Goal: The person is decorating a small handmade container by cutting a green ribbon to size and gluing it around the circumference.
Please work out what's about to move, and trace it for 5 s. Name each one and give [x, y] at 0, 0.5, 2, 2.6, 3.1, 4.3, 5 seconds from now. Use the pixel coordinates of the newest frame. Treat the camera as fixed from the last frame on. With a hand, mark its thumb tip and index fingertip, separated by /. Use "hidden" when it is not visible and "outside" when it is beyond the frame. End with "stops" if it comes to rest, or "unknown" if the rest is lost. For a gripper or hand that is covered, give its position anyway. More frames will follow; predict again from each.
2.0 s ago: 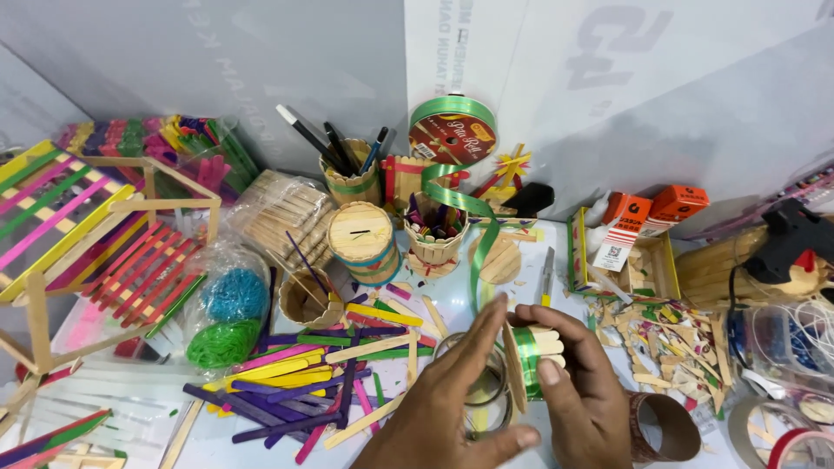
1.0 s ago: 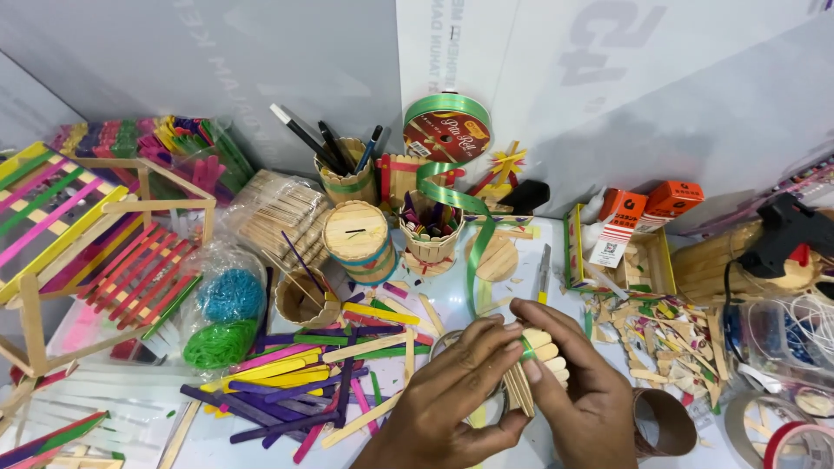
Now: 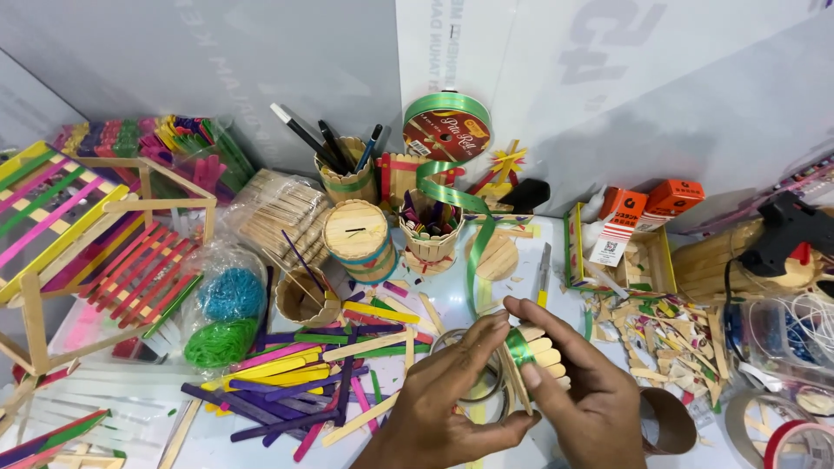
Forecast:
small popsicle-stick container with green ribbon band: [532, 362] [528, 358] [526, 357] [521, 350] [521, 357] [479, 337] [482, 328]
left hand: [532, 405]/[501, 322] [520, 377]/[511, 338] [525, 392]/[510, 335] [533, 424]/[482, 297] [534, 406]/[495, 316] [448, 354]/[464, 303] [447, 334]/[454, 309]
right hand: [525, 365]/[525, 302] [524, 365]/[522, 310] [532, 357]/[530, 313] [529, 364]/[532, 306] [524, 367]/[527, 321] [481, 382]/[513, 300] [506, 355]/[511, 336]

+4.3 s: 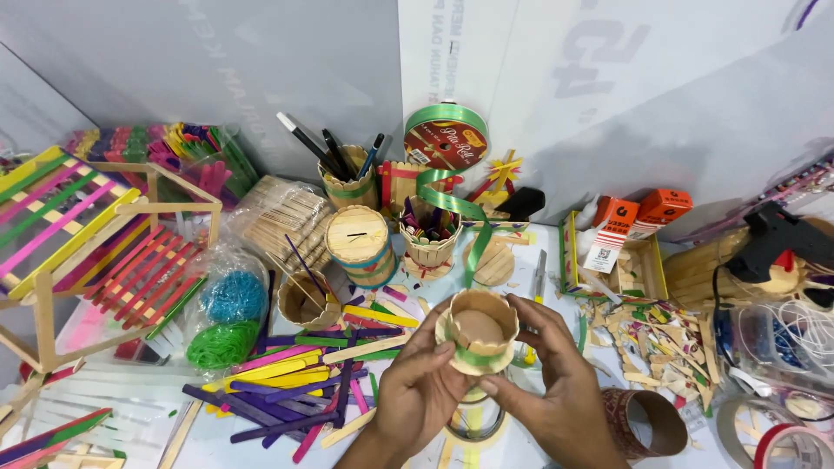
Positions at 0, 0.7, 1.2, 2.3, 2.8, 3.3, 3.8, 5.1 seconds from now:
small popsicle-stick container with green ribbon band: [480, 334] [482, 326] [488, 323] [486, 326] [476, 321] [476, 324] [370, 303] [251, 291]
left hand: [450, 350]/[465, 302] [449, 330]/[456, 307] [483, 342]/[484, 311] [462, 331]/[479, 310] [451, 322]/[455, 333] [435, 323]/[472, 296] [353, 324]/[353, 272] [222, 318]/[246, 276]
right hand: [481, 377]/[512, 299] [506, 353]/[511, 334] [522, 331]/[514, 320] [511, 366]/[512, 351] [514, 358]/[520, 338] [502, 362]/[507, 351] [591, 348]/[593, 327] [432, 321]/[450, 316]

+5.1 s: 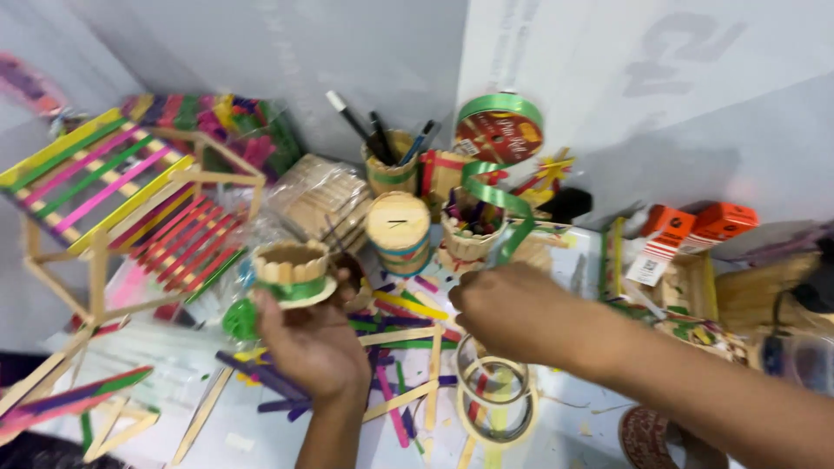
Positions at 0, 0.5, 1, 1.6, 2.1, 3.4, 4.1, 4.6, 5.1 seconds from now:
small popsicle-stick container with green ribbon band: [292, 274] [321, 272] [331, 291] [471, 316] [473, 320] [449, 301] [454, 303] stops
yellow popsicle stick: [410, 306] [412, 307] [518, 288] [606, 270] [552, 281] [495, 328] [554, 317] [513, 302] [508, 292]
left hand: [264, 298]/[288, 258] [296, 290]/[309, 257] [339, 321]/[288, 274] [474, 343]/[453, 287] [474, 343]/[458, 289] [436, 326]/[424, 271] [437, 319]/[432, 277] [456, 329]/[451, 280] [471, 330]/[451, 279]
right hand: [464, 321]/[483, 318] [449, 315]/[467, 319] [541, 280]/[537, 289] [641, 243]/[631, 233] [575, 247]/[570, 243] [520, 341]/[530, 335] [568, 329]/[560, 312] [542, 276]/[520, 277] [530, 261]/[516, 267]

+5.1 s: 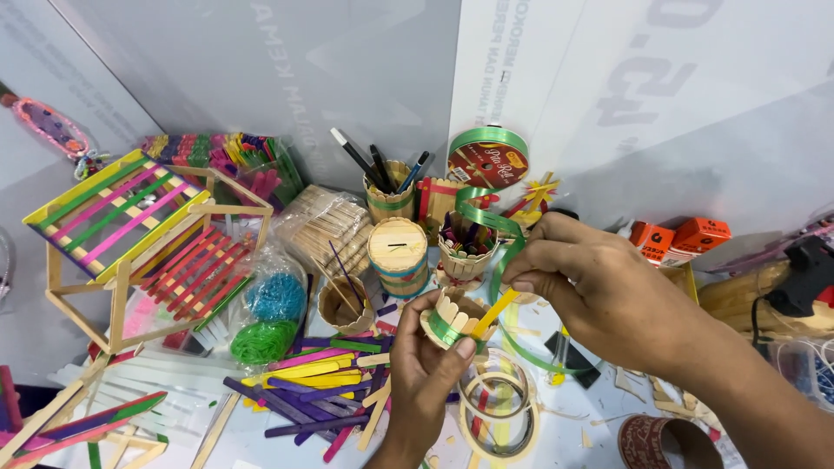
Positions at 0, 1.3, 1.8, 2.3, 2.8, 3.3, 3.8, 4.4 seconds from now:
yellow popsicle stick: [502, 304] [480, 276] [494, 279] [486, 279] [563, 266] [494, 302] [474, 291] [477, 281]
left hand: [470, 342]/[449, 295] [448, 331]/[433, 292] [441, 333]/[431, 294] [441, 330]/[436, 299] [412, 331]/[458, 309] [413, 321]/[447, 293] [415, 322]/[441, 287] [401, 305]/[456, 281]
right hand: [521, 275]/[509, 282] [468, 302]/[477, 314] [483, 307]/[489, 315] [477, 307]/[476, 310] [551, 304]/[553, 283] [483, 329]/[492, 331] [467, 319]/[470, 311] [467, 312]/[478, 308]

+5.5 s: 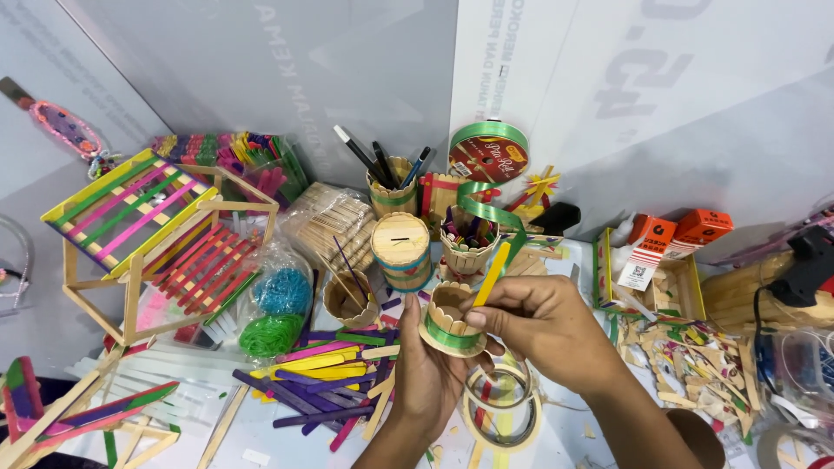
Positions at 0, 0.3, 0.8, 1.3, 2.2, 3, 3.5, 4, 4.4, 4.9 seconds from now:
small popsicle-stick container with green ribbon band: [453, 320] [454, 320] [453, 318] [485, 323] [488, 336] [491, 342] [486, 327] [477, 327] [469, 316] [502, 347]
yellow popsicle stick: [489, 283] [488, 278] [483, 279] [514, 265] [507, 291] [515, 289] [536, 280] [575, 303] [564, 380] [595, 444]
left hand: [411, 295]/[475, 300] [412, 294]/[479, 298] [409, 294]/[464, 295] [452, 315]/[482, 290] [493, 345]/[480, 292] [469, 321]/[475, 333] [503, 351]/[481, 283] [510, 355]/[445, 267] [498, 347]/[425, 262] [512, 374]/[495, 309]
right hand: [467, 315]/[462, 321] [469, 302]/[473, 324] [461, 330]/[461, 325] [495, 325]/[492, 310] [496, 342]/[478, 329] [501, 348]/[487, 337] [511, 305]/[505, 318] [573, 323]/[568, 289] [586, 444]/[570, 384] [504, 389]/[505, 297]

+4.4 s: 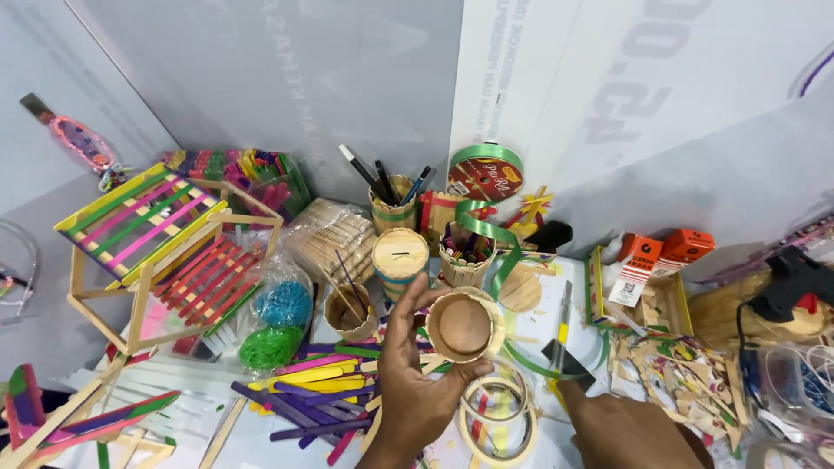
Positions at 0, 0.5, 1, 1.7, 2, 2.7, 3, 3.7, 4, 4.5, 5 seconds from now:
small popsicle-stick container with green ribbon band: [464, 326] [495, 356] [451, 358] [458, 341] [468, 350] [471, 366] [485, 336] [507, 395] [496, 378] [496, 375] [485, 342]
yellow popsicle stick: [555, 390] [580, 435] stops
left hand: [491, 356]/[422, 275] [505, 382]/[489, 319] [452, 325]/[464, 325] [466, 354]/[464, 300] [490, 376]/[439, 277] [514, 382]/[448, 294] [466, 377]/[427, 274] [489, 357]/[504, 357] [470, 340]/[468, 374] [468, 337]/[458, 377] [449, 326]/[459, 319]
right hand: [577, 456]/[562, 396] [498, 398]/[498, 309] [450, 401]/[465, 316] [458, 386]/[469, 291] [499, 365]/[468, 322] [498, 338]/[483, 349] [525, 325]/[505, 318] [501, 356]/[502, 360] [512, 343]/[490, 333] [507, 337]/[494, 339] [514, 322]/[504, 317]

